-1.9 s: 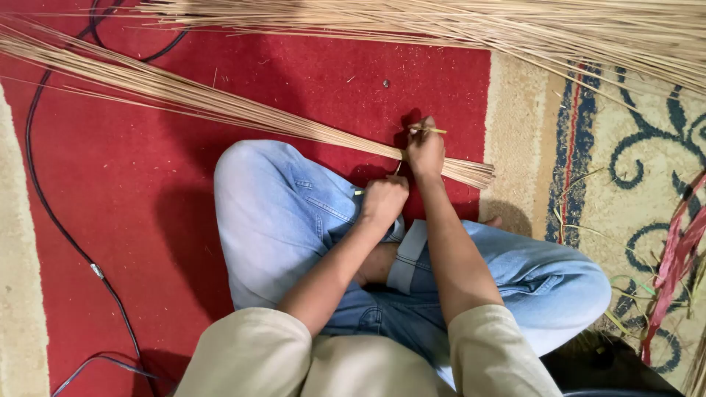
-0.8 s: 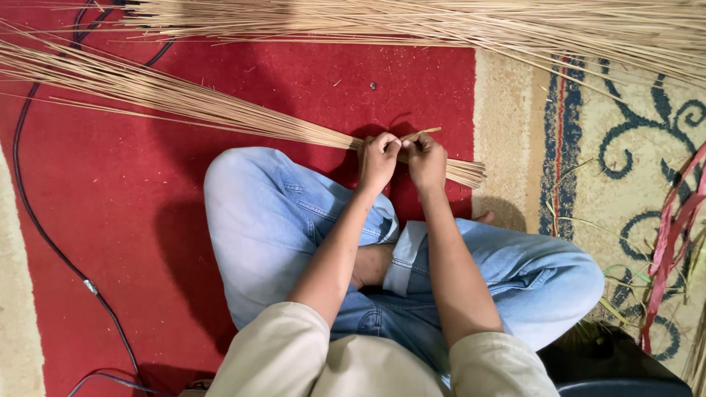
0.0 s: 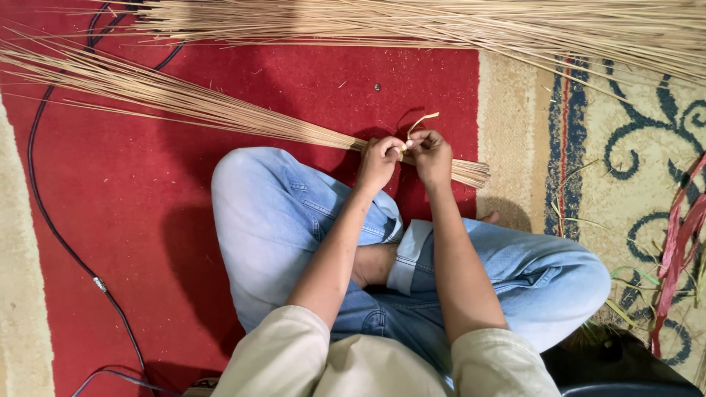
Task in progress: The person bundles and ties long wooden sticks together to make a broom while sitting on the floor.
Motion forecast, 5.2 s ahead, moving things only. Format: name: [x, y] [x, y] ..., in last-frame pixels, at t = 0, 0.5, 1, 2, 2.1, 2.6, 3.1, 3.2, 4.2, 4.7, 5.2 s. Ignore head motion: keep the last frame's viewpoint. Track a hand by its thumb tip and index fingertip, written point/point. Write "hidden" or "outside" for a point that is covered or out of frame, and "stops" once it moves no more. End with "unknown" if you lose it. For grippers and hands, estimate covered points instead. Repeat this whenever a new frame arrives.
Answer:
yellow-green tying strip: [405, 147] [403, 145] [400, 144] [402, 153] [404, 153] [403, 152] [395, 156] [395, 156] [396, 158] [395, 160] [388, 156]
left hand: [398, 149]/[404, 147] [395, 149]/[395, 135] [400, 146]/[399, 144] [399, 149]/[399, 147] [401, 149]/[400, 149] [397, 147]/[397, 148] [379, 147]/[379, 147] [377, 147]/[378, 146] [380, 151]/[386, 167] [370, 152]/[379, 164] [370, 152]/[379, 160]
right hand: [406, 143]/[411, 137] [406, 142]/[404, 138] [399, 144]/[399, 143] [401, 162]/[404, 154] [407, 161]/[407, 152] [408, 152]/[411, 151] [409, 157]/[416, 160] [410, 157]/[417, 160] [410, 150]/[413, 152] [412, 151]/[413, 152] [403, 143]/[422, 152]

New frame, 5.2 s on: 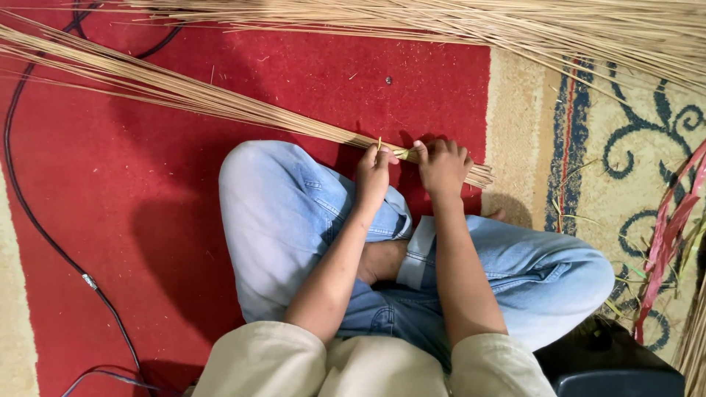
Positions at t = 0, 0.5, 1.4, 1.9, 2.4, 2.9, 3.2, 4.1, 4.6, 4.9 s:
bundle of long thin wooden sticks: [250, 111] [254, 111] [255, 115] [246, 111] [310, 139] [294, 165] [281, 169] [236, 208] [238, 214] [238, 219]
yellow-green tying strip: [403, 154] [401, 155] [398, 158] [403, 154] [446, 163] [442, 194] [435, 198] [388, 203] [389, 212] [386, 217]
left hand: [384, 150]/[392, 158] [384, 138]/[391, 164] [379, 138]/[385, 137] [391, 160]/[391, 127] [435, 173]/[439, 150] [430, 206]/[443, 182] [425, 210]/[430, 189] [392, 217]/[380, 207] [387, 217]/[383, 206] [385, 221]/[375, 213]
right hand: [416, 141]/[432, 150] [411, 143]/[417, 145] [408, 146]/[417, 142] [447, 179]/[454, 160] [663, 186]/[607, 153] [638, 172]/[565, 146] [611, 172]/[537, 154] [459, 210]/[480, 205] [550, 179]/[490, 159] [475, 194]/[483, 222]

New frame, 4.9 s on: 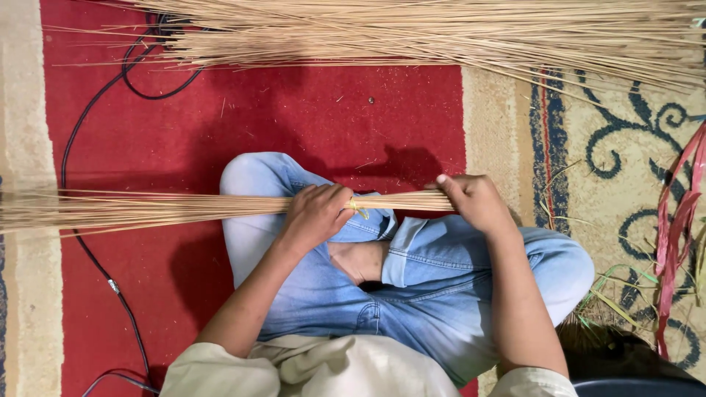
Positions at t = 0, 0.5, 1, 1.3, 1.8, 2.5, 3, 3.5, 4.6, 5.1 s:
bundle of long thin wooden sticks: [223, 206] [212, 205] [203, 210] [201, 215] [202, 216] [219, 241] [218, 238] [223, 236] stops
yellow-green tying strip: [355, 205] [358, 206] [363, 213] [370, 217] [385, 216] [364, 202] [344, 187] hidden [348, 177] [344, 172]
left hand: [355, 209]/[345, 201] [356, 213]/[350, 202] [358, 220]/[345, 214] [364, 223]/[352, 218] [380, 224]/[369, 215] [377, 212]/[365, 195] [412, 213]/[402, 202] [411, 210]/[407, 206] [407, 173]/[399, 193] [373, 202]/[374, 198]
right hand: [435, 180]/[448, 208] [423, 215]/[430, 197] [424, 216]/[436, 205] [424, 222]/[437, 209] [425, 215]/[437, 203] [486, 171]/[464, 154] [459, 181]/[459, 165] [476, 163]/[437, 157] [443, 181]/[447, 159] [448, 180]/[447, 159]

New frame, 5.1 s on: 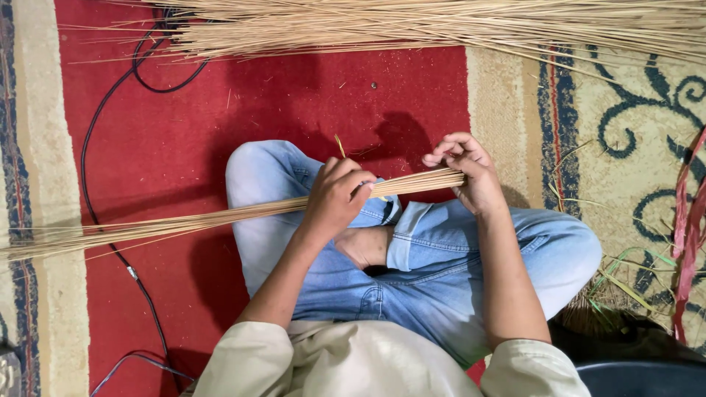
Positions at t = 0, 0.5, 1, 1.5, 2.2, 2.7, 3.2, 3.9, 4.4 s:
bundle of long thin wooden sticks: [226, 216] [227, 218] [224, 218] [222, 219] [226, 218] [215, 219] [214, 216] [212, 223] [205, 225]
yellow-green tying strip: [343, 154] [360, 151] [348, 165] [340, 163] [359, 193] [360, 200] [371, 198] [370, 194] [376, 202]
left hand: [372, 184]/[373, 180] [392, 185]/[388, 188] [399, 186]/[393, 187] [396, 187]/[391, 188] [366, 205]/[358, 200] [361, 209]/[349, 207] [369, 208]/[359, 208] [370, 204]/[361, 201] [373, 210]/[368, 204]
right hand: [450, 162]/[448, 140] [496, 143]/[437, 138] [496, 151]/[423, 140] [450, 147]/[422, 148] [487, 143]/[426, 147] [439, 159]/[407, 165] [439, 162]/[408, 171] [444, 145]/[410, 152] [435, 156]/[413, 172]

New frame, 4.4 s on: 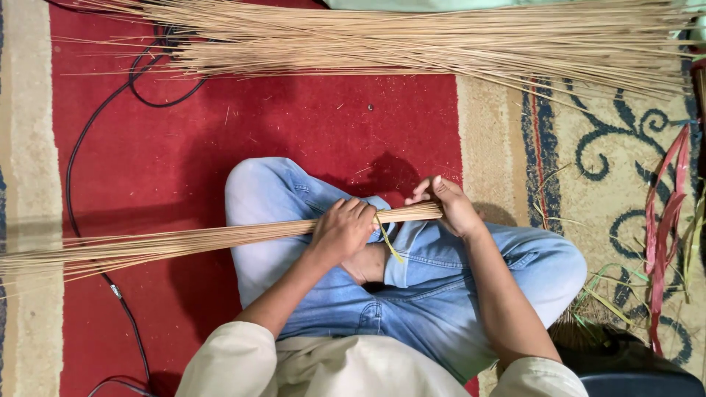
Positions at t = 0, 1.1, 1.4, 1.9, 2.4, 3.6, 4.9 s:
bundle of long thin wooden sticks: [207, 239] [218, 235] [215, 235] [218, 238] [208, 243] [220, 250] [224, 246]
left hand: [375, 226]/[369, 220] [384, 225]/[377, 217] [381, 226]/[371, 220] [384, 218]/[373, 214] [362, 222]/[352, 208] [359, 229]/[349, 220] [364, 218]/[362, 222]
right hand: [433, 175]/[412, 190] [444, 162]/[418, 161] [417, 183]/[420, 203] [446, 158]/[422, 163] [433, 171]/[416, 171] [489, 177]/[443, 177] [443, 179]/[439, 170]

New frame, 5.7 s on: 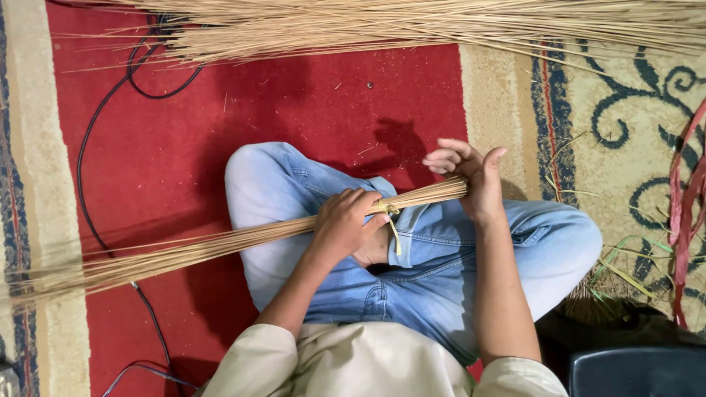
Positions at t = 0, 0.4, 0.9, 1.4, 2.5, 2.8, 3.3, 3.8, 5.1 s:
bundle of long thin wooden sticks: [234, 241] [231, 241] [230, 243] [231, 235] [234, 231] [236, 229] [243, 226] [239, 235] [240, 247]
yellow-green tying strip: [386, 207] [383, 211] [381, 214] [382, 224] [382, 215] [385, 216] stops
left hand: [386, 217]/[380, 200] [379, 216]/[373, 206] [381, 220]/[374, 208] [383, 229]/[376, 218] [377, 221]/[365, 218] [383, 221]/[370, 219] [388, 218]/[374, 216] [388, 219]/[376, 206] [389, 220]/[384, 210]
right hand: [510, 152]/[440, 139] [503, 169]/[439, 128] [489, 157]/[428, 144] [465, 155]/[406, 163] [453, 159]/[411, 167] [455, 160]/[414, 168] [454, 159]/[414, 167] [461, 150]/[415, 152] [454, 149]/[415, 158]

